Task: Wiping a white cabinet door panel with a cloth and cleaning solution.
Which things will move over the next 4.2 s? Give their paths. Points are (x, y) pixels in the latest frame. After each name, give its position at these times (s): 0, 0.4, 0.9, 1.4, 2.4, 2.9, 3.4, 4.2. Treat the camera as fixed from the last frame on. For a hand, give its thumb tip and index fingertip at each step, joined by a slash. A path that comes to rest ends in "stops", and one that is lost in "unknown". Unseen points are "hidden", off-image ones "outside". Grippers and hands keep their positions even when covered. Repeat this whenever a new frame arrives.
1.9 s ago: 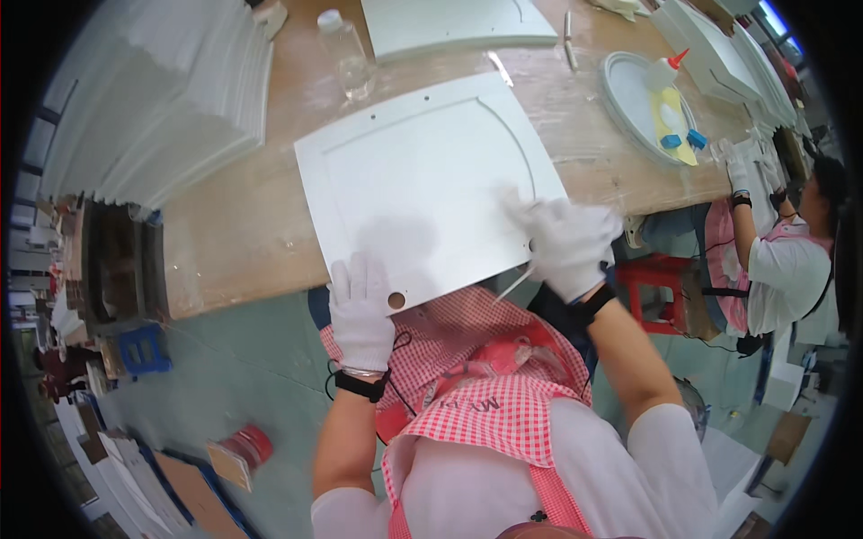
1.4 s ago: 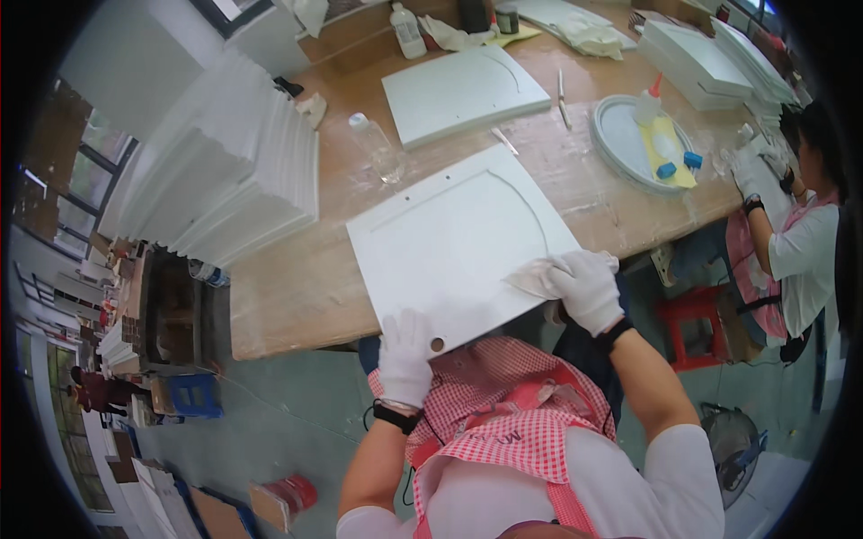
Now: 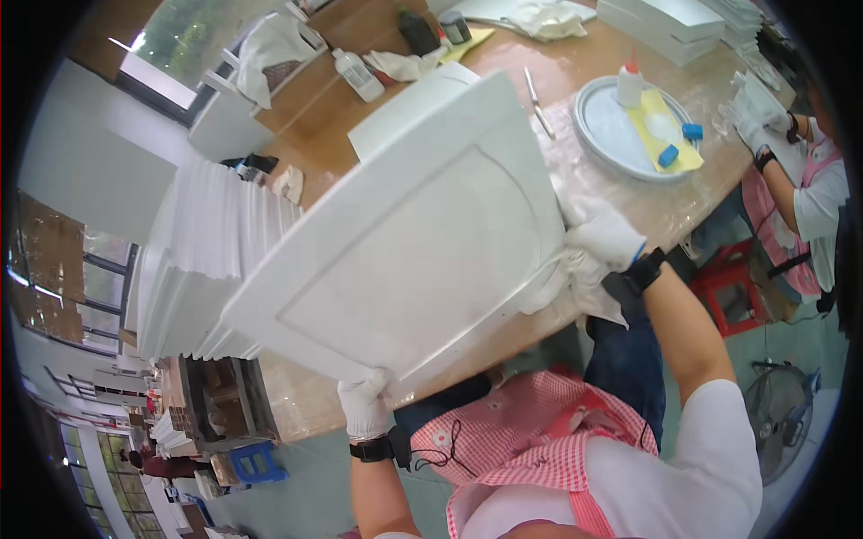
white cabinet door panel: (405, 243) (453, 299) (464, 300) (469, 303) (472, 316) stops
white wiping cloth: (573, 280) (599, 318) (564, 281) (506, 256) (566, 249) (564, 228) (552, 220) (558, 221)
clear bottle with white cap: (352, 225) (352, 225) (352, 225) (352, 225) (352, 225) (401, 214) (435, 229) (360, 222)
left hand: (389, 375)/(381, 357) (414, 380)/(411, 359) (415, 381)/(411, 364) (453, 409)/(450, 394) (349, 253)/(335, 244) (408, 231)/(387, 205) (423, 232)/(423, 223) (379, 219)/(345, 210)
right hand: (568, 234)/(554, 212) (594, 248)/(598, 234) (585, 291)/(570, 276) (499, 258)/(499, 243) (558, 212)/(562, 211) (564, 208)/(580, 184) (562, 259)/(556, 218) (566, 250)/(571, 198)

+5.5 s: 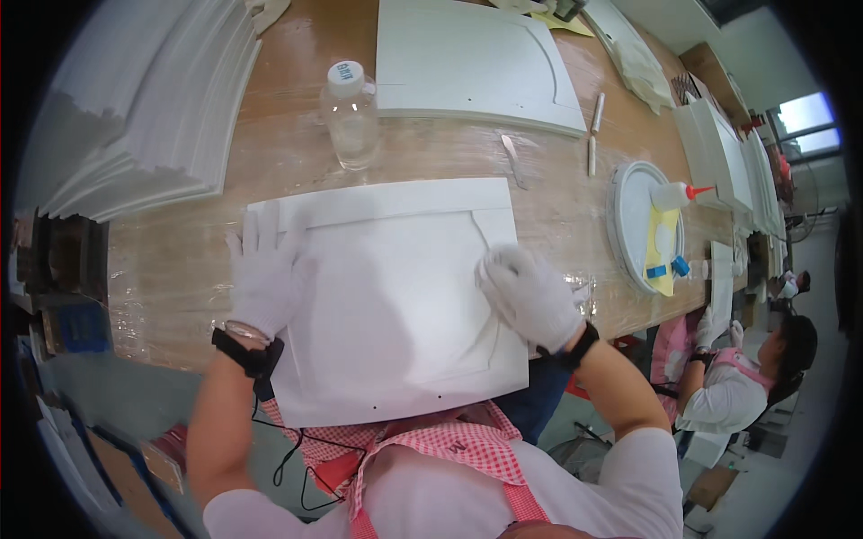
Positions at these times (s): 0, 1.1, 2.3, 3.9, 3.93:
white wiping cloth: (494, 280) (503, 211) (504, 209) (504, 260) (510, 264)
left hand: (305, 261)/(293, 216) (315, 342)/(285, 293) (307, 348)/(286, 309) (327, 395)/(313, 375) (328, 395)/(313, 374)
right hand: (493, 289)/(489, 271) (502, 203)/(498, 191) (501, 188)/(500, 181) (500, 238)/(500, 231) (501, 235)/(501, 228)

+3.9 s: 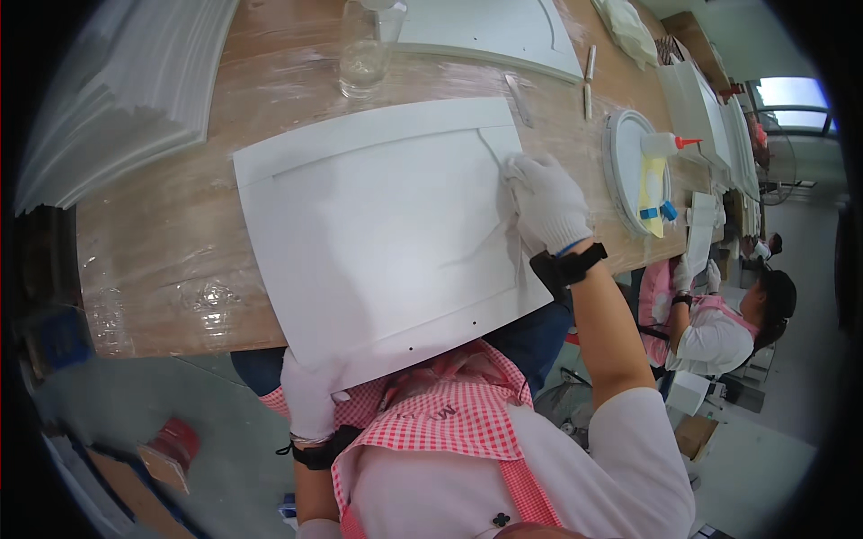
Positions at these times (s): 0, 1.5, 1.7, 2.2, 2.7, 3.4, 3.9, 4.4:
white cabinet door panel: (394, 237) (388, 234) (390, 236) (391, 236) (401, 227) (390, 224) (437, 260) (437, 260)
white wiping cloth: (518, 199) (462, 153) (420, 154) (434, 155) (274, 175) (557, 192) (693, 368) (683, 414)
left hand: (335, 355)/(314, 335) (336, 354)/(317, 338) (338, 354)/(320, 332) (340, 349)/(324, 334) (354, 346)/(340, 330) (307, 351)/(281, 338) (582, 455)/(600, 392) (610, 474)/(638, 437)
right hand: (509, 170)/(507, 165) (441, 129)/(439, 133) (433, 138)/(432, 139) (449, 143)/(446, 140) (282, 166)/(288, 163) (622, 145)/(602, 107) (719, 342)/(729, 305) (720, 421)/(732, 402)

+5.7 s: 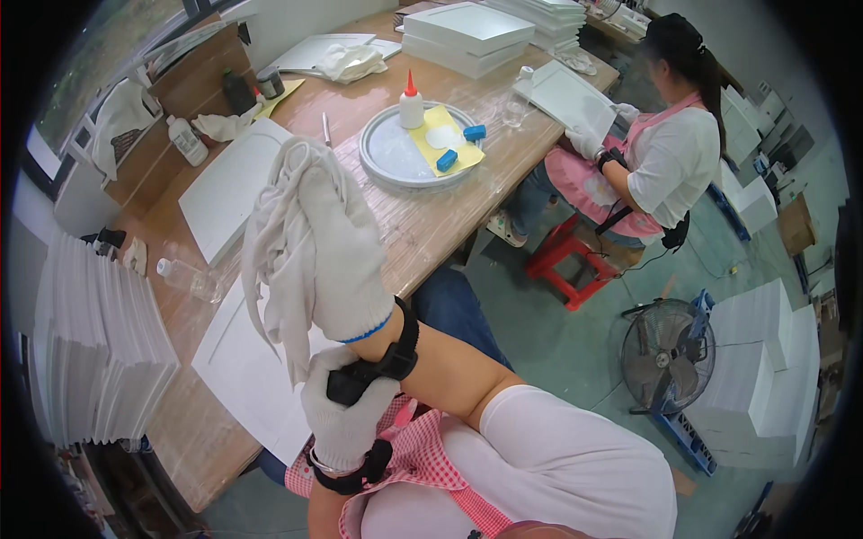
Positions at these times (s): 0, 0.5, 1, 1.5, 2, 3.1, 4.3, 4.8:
white cabinet door panel: (263, 361) (263, 361) (263, 361) (291, 336) (255, 351) stops
white wiping cloth: (283, 236) (284, 233) (301, 272) (381, 277) (287, 307) (296, 281) (234, 394) (250, 309)
left hand: (388, 379)/(360, 360) (389, 375)/(365, 353) (388, 378)/(359, 341) (288, 451)/(274, 449) (360, 375)/(361, 360) (390, 362)/(385, 357) (344, 390)/(303, 349) (395, 394)/(364, 341)
right hand: (313, 173)/(294, 159) (283, 201)/(279, 176) (328, 199)/(311, 200) (374, 272)/(377, 262) (287, 249)/(278, 249) (298, 246)/(296, 237) (222, 367)/(209, 372) (252, 290)/(243, 260)

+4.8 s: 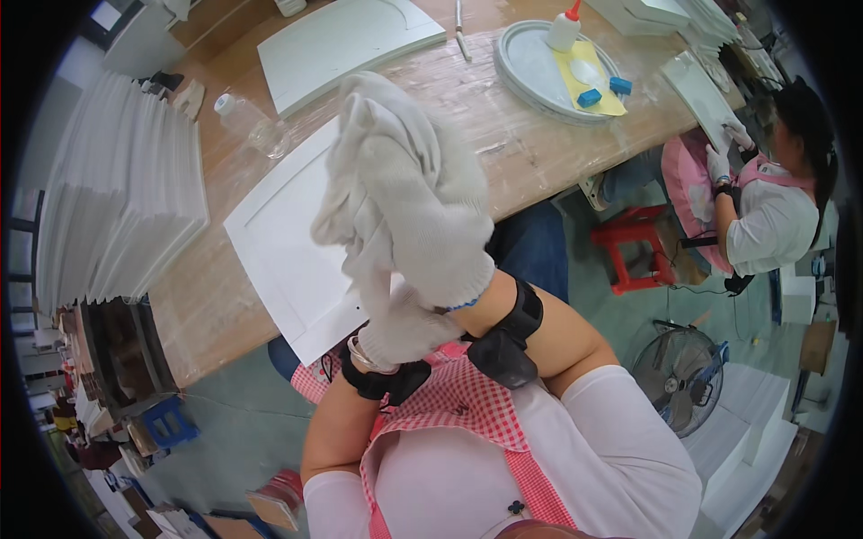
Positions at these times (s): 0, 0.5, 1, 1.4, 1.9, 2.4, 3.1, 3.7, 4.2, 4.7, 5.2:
white cabinet door panel: (317, 236) (317, 236) (334, 222) (347, 218) (341, 222) (325, 219) stops
white wiping cloth: (367, 175) (494, 228) (471, 218) (501, 216) (455, 220) (443, 202) stops
left hand: (464, 323)/(451, 252) (332, 324)/(321, 302) (301, 321)/(306, 314) (318, 313)/(324, 304) (290, 333)/(290, 327) (186, 284)/(176, 276) (71, 269)/(74, 245) (100, 274)/(108, 245) (311, 222)/(304, 224) (342, 259)/(333, 255) (388, 267)/(377, 262)
right hand: (368, 149)/(361, 107) (473, 181)/(468, 171) (462, 219)/(472, 206) (481, 222)/(476, 208) (435, 200)/(427, 177) (313, 409)/(288, 354) (287, 418)/(274, 367) (313, 428)/(297, 395) (298, 384)/(277, 371) (304, 351)/(303, 347) (299, 346)/(305, 339)

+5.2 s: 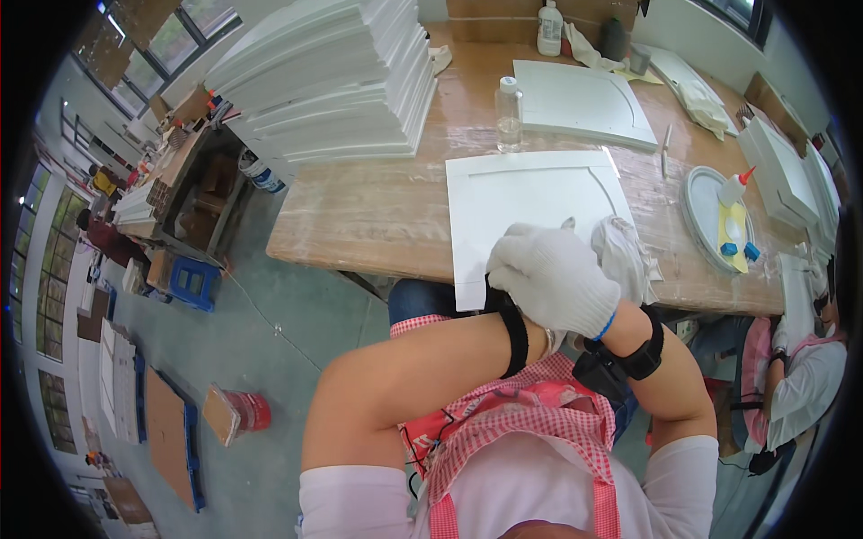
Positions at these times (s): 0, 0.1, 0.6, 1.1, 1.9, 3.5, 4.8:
left hand: (552, 283)/(548, 275) (551, 286)/(547, 277) (539, 273)/(532, 263) (574, 324)/(570, 318) (566, 335)/(568, 321) (412, 123)/(420, 122) (370, 129)/(382, 123)
right hand: (498, 278)/(501, 278) (500, 270)/(505, 270) (495, 296)/(493, 294) (489, 270)/(491, 269) (496, 338)/(488, 333) (454, 290)/(477, 227) (424, 325)/(430, 257)

